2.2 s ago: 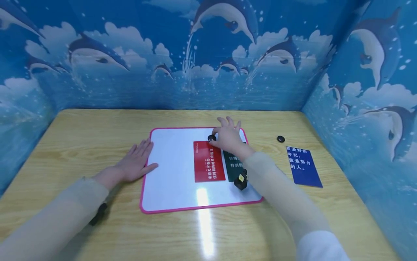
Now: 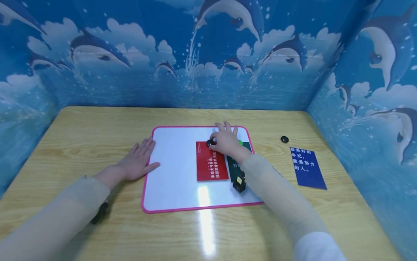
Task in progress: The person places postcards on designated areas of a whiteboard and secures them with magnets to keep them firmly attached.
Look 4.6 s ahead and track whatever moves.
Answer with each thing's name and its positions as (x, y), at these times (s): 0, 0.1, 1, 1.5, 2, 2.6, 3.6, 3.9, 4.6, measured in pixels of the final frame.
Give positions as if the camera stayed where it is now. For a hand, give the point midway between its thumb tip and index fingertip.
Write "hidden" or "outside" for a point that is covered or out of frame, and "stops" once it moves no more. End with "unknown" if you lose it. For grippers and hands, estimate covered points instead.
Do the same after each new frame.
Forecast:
blue postcard with white text: (308, 168) (308, 168) (308, 168) (308, 168) (308, 168) (306, 167) (305, 167) (304, 166) (299, 164)
right hand: (210, 144) (210, 143) (244, 134) (277, 138) (299, 147) (301, 150) (302, 153) stops

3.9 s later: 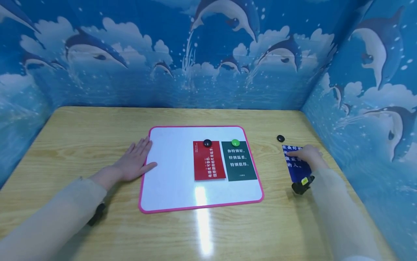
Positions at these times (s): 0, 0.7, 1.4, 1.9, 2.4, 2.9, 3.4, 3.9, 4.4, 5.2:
blue postcard with white text: (299, 165) (294, 162) (290, 162) (288, 160) (284, 152) (267, 147) (236, 145) (207, 146) (188, 152) (178, 160)
right hand: (298, 152) (298, 153) (298, 152) (298, 149) (295, 142) (277, 136) (247, 131) (219, 130) (200, 134) (189, 146)

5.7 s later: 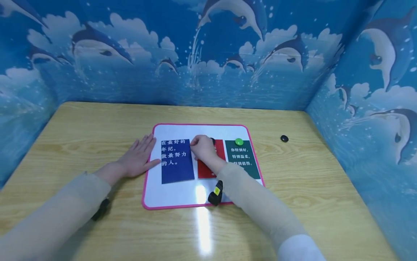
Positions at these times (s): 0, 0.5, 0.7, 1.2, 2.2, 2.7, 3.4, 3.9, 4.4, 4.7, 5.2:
right hand: (191, 147) (193, 139) (197, 136) (199, 136) (215, 137) (234, 132) (275, 131) (288, 135) (285, 137) (285, 137) (280, 134)

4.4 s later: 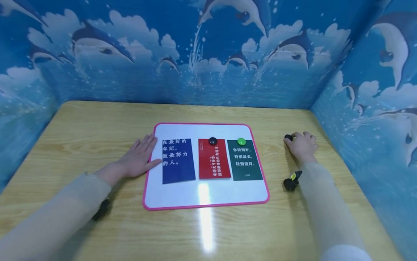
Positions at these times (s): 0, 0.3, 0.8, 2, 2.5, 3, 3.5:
round black magnet: (289, 138) (289, 138) (283, 134) (225, 126) (192, 131) (181, 136) (175, 140)
right hand: (289, 137) (289, 137) (284, 134) (224, 125) (191, 131) (180, 135) (174, 140)

